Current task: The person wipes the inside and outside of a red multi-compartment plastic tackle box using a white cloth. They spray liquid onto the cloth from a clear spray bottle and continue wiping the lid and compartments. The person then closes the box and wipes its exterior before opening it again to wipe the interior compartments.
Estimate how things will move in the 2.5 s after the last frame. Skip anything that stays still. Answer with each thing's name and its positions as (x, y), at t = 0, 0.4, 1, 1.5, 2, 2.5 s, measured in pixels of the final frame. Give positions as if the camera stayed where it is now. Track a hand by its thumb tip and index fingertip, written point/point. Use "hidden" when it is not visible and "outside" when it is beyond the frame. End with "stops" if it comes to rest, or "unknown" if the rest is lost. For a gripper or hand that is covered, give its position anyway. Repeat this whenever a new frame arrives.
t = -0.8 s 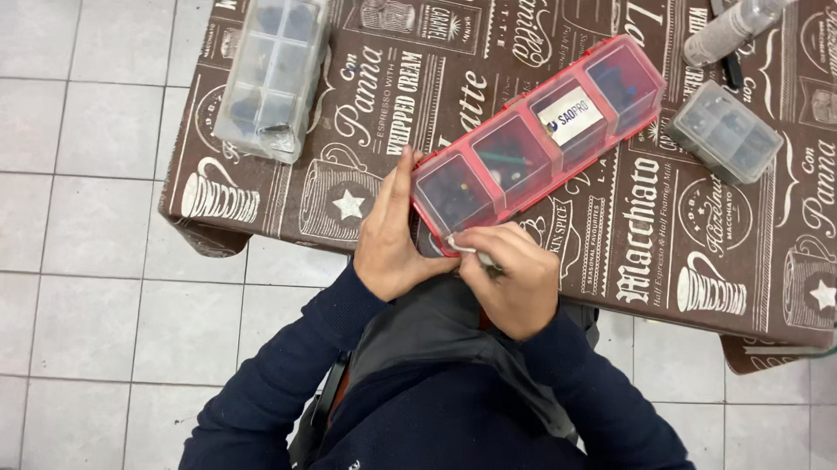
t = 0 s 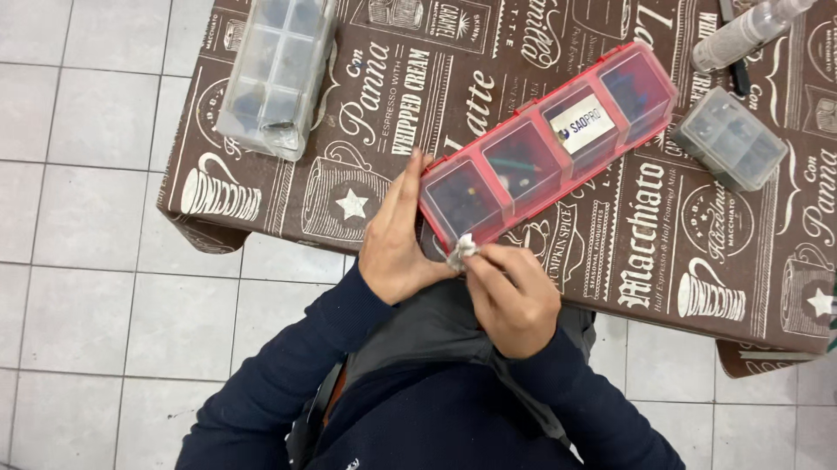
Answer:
small white cloth: (462, 251) (461, 239) (468, 192) (455, 210) (468, 178) (473, 138)
left hand: (471, 260)/(417, 150) (473, 258)/(417, 151) (471, 261)/(420, 154) (469, 257)/(408, 153) (469, 256)/(400, 149) (468, 256)/(402, 148)
right hand: (473, 256)/(468, 260) (461, 247)/(458, 249) (471, 206)/(470, 198) (464, 229)/(458, 218) (478, 194)/(469, 186) (478, 155)/(476, 150)

